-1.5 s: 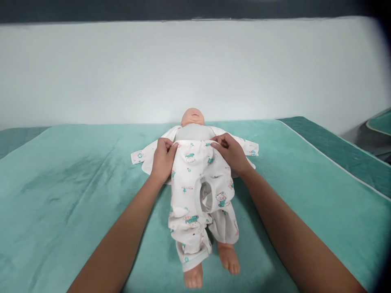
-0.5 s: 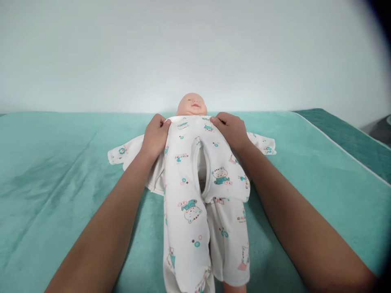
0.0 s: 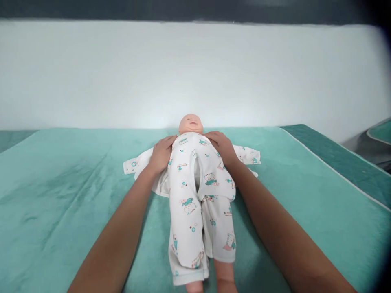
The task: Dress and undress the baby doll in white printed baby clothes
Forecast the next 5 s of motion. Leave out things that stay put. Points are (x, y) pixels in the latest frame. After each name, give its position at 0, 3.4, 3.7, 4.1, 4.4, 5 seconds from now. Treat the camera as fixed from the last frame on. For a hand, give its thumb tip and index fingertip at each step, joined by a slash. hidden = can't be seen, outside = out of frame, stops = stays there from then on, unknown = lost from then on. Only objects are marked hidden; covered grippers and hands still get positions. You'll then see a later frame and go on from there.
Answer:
baby doll: (195, 167) (194, 165) (195, 166) (194, 167) (199, 179) (199, 179)
right hand: (208, 139)/(201, 139) (212, 160)/(209, 158) (214, 160)/(211, 161) (215, 159)/(211, 154) (216, 156)/(213, 150) (242, 272)/(242, 252)

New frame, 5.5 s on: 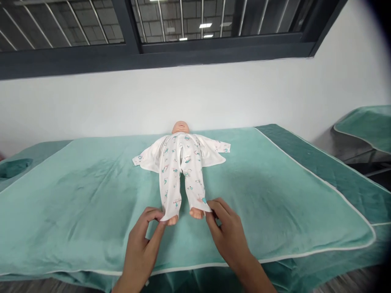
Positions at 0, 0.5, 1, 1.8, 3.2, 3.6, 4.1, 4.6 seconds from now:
white printed baby pants: (182, 168) (182, 170) (179, 174) (182, 180) stops
left hand: (164, 221)/(165, 219) (176, 224)/(179, 214) (175, 222)/(175, 211) (163, 181)/(166, 174) (162, 178)/(166, 179) (149, 170)/(145, 167) (150, 171)/(150, 170) unknown
right hand: (210, 212)/(203, 209) (200, 208)/(193, 205) (204, 221)/(200, 220) (198, 172)/(194, 168) (205, 175)/(204, 179) (217, 162)/(222, 164) (196, 170)/(199, 171) (186, 135)/(188, 140)

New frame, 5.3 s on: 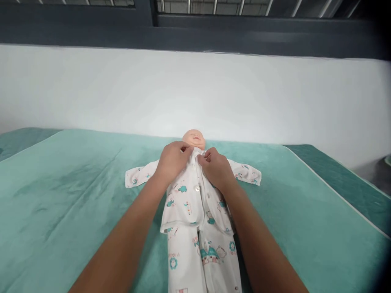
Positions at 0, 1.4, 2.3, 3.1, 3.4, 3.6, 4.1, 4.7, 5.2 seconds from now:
left hand: (191, 149)/(192, 153) (197, 148)/(196, 147) (194, 151)/(193, 147) (199, 166)/(198, 170) (198, 165)/(198, 169) (200, 165)/(198, 168) (202, 169)/(200, 165) (198, 169)/(197, 166) (200, 196)/(196, 196)
right hand: (201, 156)/(206, 160) (196, 156)/(195, 153) (192, 159)/(196, 148) (207, 168)/(203, 170) (204, 169)/(201, 169) (204, 169)/(201, 168) (199, 177)/(198, 169) (197, 188)/(200, 170) (205, 191)/(209, 199)

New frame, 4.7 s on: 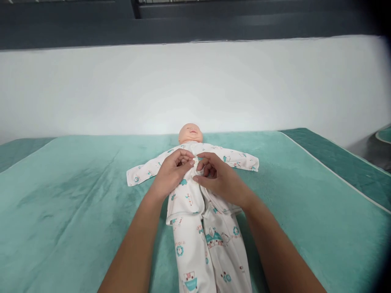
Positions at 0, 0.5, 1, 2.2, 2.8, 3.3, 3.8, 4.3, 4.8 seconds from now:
white printed baby shirt: (195, 179) (196, 176) (197, 178) (196, 179) (198, 179) (196, 192) (196, 192) (196, 178) (196, 176)
left hand: (196, 160)/(194, 158) (199, 185)/(196, 186) (200, 178)/(198, 182) (205, 179)/(201, 176) (199, 189)/(199, 183) (170, 238)/(171, 235) (166, 236)/(164, 241) (137, 180)/(133, 165) (121, 178)/(124, 166)
right hand: (196, 179)/(197, 161) (204, 180)/(208, 188) (205, 173)/(208, 180) (204, 186)/(200, 181) (210, 180)/(206, 172) (233, 233)/(238, 238) (234, 219)/(234, 217) (250, 160)/(254, 160) (264, 151)/(265, 150)

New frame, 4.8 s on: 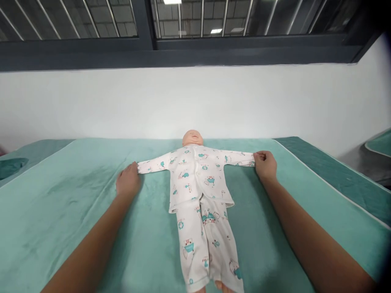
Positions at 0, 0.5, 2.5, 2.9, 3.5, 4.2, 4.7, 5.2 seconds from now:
white printed baby pants: (206, 238) (206, 238) (206, 238) (206, 238) (206, 238) (206, 238) (197, 222) (196, 227)
white printed baby shirt: (197, 173) (196, 178) (194, 165) stops
left hand: (134, 173)/(137, 164) (181, 278)/(182, 246) (175, 169)/(175, 163) (172, 181)/(174, 175) (135, 274)/(142, 258) (140, 269)/(145, 254) (190, 274)/(194, 260) (180, 284)/(182, 275)
right hand: (256, 155)/(257, 154) (232, 278)/(229, 260) (215, 166)/(212, 158) (218, 188)/(210, 177) (239, 280)/(236, 252) (241, 277)/(242, 249) (214, 275)/(211, 264) (229, 285)/(224, 284)

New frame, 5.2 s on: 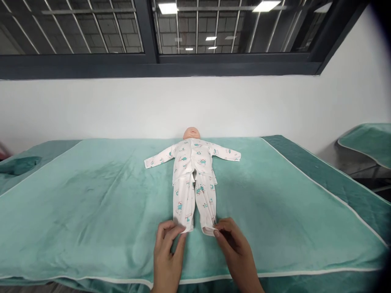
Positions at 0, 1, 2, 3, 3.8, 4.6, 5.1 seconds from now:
cream baby garment bundle: hidden hidden hidden (134, 248) (263, 166) (273, 187) (273, 187)
left hand: (183, 235)/(185, 230) (186, 141)/(192, 137) unknown
right hand: (218, 231)/(215, 233) (191, 139)/(193, 139) (219, 167)/(220, 166) (218, 282)/(214, 204) (262, 174)/(269, 161) (192, 140)/(194, 142) (192, 139)/(195, 143)

